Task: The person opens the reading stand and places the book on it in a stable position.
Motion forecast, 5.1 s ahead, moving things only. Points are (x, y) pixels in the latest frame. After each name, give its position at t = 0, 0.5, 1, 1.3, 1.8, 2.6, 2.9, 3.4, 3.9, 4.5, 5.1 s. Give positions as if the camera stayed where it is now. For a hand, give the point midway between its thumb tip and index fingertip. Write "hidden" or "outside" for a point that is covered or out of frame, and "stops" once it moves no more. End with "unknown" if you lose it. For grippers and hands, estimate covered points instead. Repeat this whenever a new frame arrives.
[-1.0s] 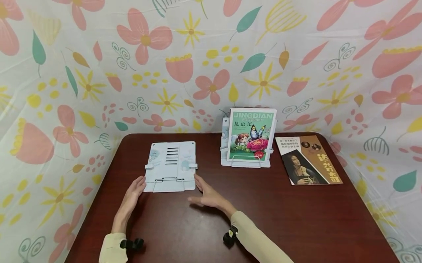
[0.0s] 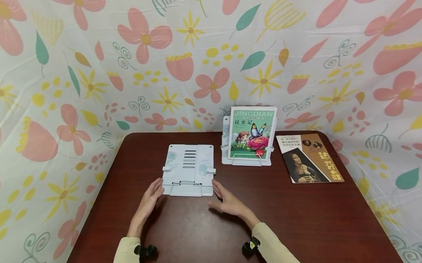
pale blue folding reading stand: (189, 169) (196, 173) (198, 178) (198, 178) (198, 178) (198, 177) (198, 178) (198, 178) (198, 178) (198, 177) (196, 175)
left hand: (170, 182) (176, 189) (175, 191) (173, 175) (183, 164) (182, 164) (182, 164) (182, 163) (182, 164) (182, 163) (175, 157)
right hand: (217, 190) (225, 194) (231, 194) (226, 193) (222, 200) (223, 202) (222, 203) (222, 203) (222, 203) (229, 176) (230, 166)

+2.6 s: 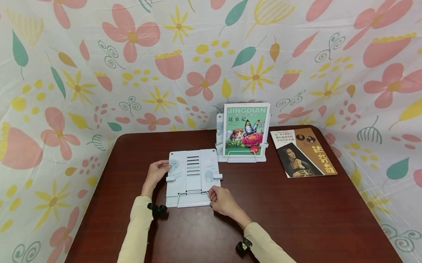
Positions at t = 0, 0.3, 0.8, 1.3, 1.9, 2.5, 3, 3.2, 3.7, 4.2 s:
pale blue folding reading stand: (193, 177) (193, 177) (193, 177) (193, 177) (194, 177) (191, 174) (190, 178) (190, 181) (191, 188) (191, 188)
left hand: (177, 164) (177, 164) (177, 163) (177, 164) (176, 163) (169, 157) (163, 162) (161, 169) (162, 189) (164, 191)
right hand: (219, 201) (218, 201) (218, 201) (218, 201) (225, 174) (225, 164) (226, 159) (227, 161) (230, 176) (230, 178)

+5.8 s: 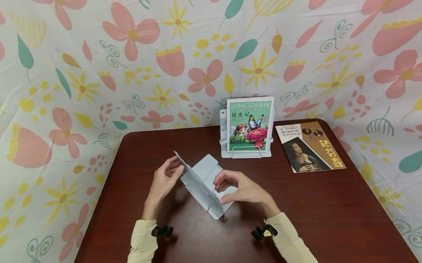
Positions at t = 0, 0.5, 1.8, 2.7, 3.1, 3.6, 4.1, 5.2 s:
pale blue folding reading stand: (201, 187) (202, 187) (195, 186) (198, 187) (200, 187) (207, 186) (211, 185) (209, 183)
left hand: (188, 162) (198, 162) (197, 166) (198, 167) (205, 167) (216, 167) (225, 167) (209, 149)
right hand: (224, 192) (215, 186) (202, 186) (230, 194) (230, 195) (230, 195) (230, 194) (221, 210)

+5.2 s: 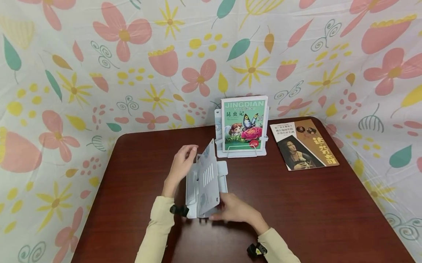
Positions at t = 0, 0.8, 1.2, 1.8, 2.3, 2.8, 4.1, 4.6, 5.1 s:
pale blue folding reading stand: (205, 183) (203, 183) (198, 182) (193, 180) (190, 176) (188, 172) stops
brown and white art book with portrait cover: (303, 144) (303, 144) (303, 144) (303, 144) (303, 144) (303, 144) (303, 144) (301, 144) (300, 153)
left hand: (205, 148) (205, 152) (195, 153) (181, 156) (172, 162) (169, 167) (260, 174) (285, 159) (280, 159)
right hand: (217, 209) (208, 207) (208, 205) (216, 201) (223, 189) (224, 174) (318, 158) (335, 163) (333, 176)

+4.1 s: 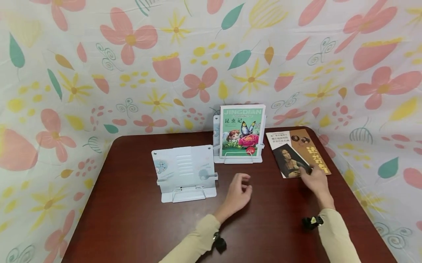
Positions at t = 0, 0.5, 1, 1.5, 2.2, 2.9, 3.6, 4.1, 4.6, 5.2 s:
brown and white art book with portrait cover: (297, 152) (296, 152) (295, 160) (298, 168) (286, 156) (229, 134) (194, 131) (187, 144) (184, 152) (185, 162)
left hand: (256, 180) (281, 166) (276, 165) (278, 168) (251, 154) (199, 142) (170, 144) (167, 158) (167, 167) (168, 176)
right hand: (312, 166) (328, 170) (326, 183) (326, 194) (289, 180) (250, 159) (225, 144) (220, 153) (218, 160) (218, 170)

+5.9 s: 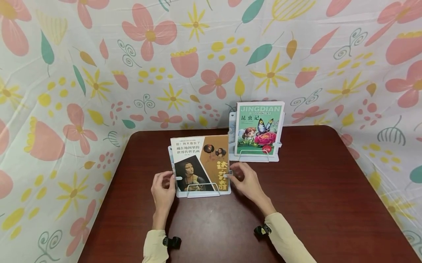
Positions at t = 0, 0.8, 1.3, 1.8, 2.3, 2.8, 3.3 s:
pale blue folding reading stand: (202, 183) (204, 181) (205, 175) (203, 167) (202, 160) (205, 154) (204, 151)
brown and white art book with portrait cover: (201, 164) (201, 164) (201, 157) (199, 148) (199, 142) (198, 137) (198, 135)
left hand: (180, 174) (183, 184) (186, 179) (186, 171) (185, 164) (186, 162) (187, 159)
right hand: (236, 172) (236, 193) (233, 188) (231, 179) (230, 171) (228, 163) (228, 162)

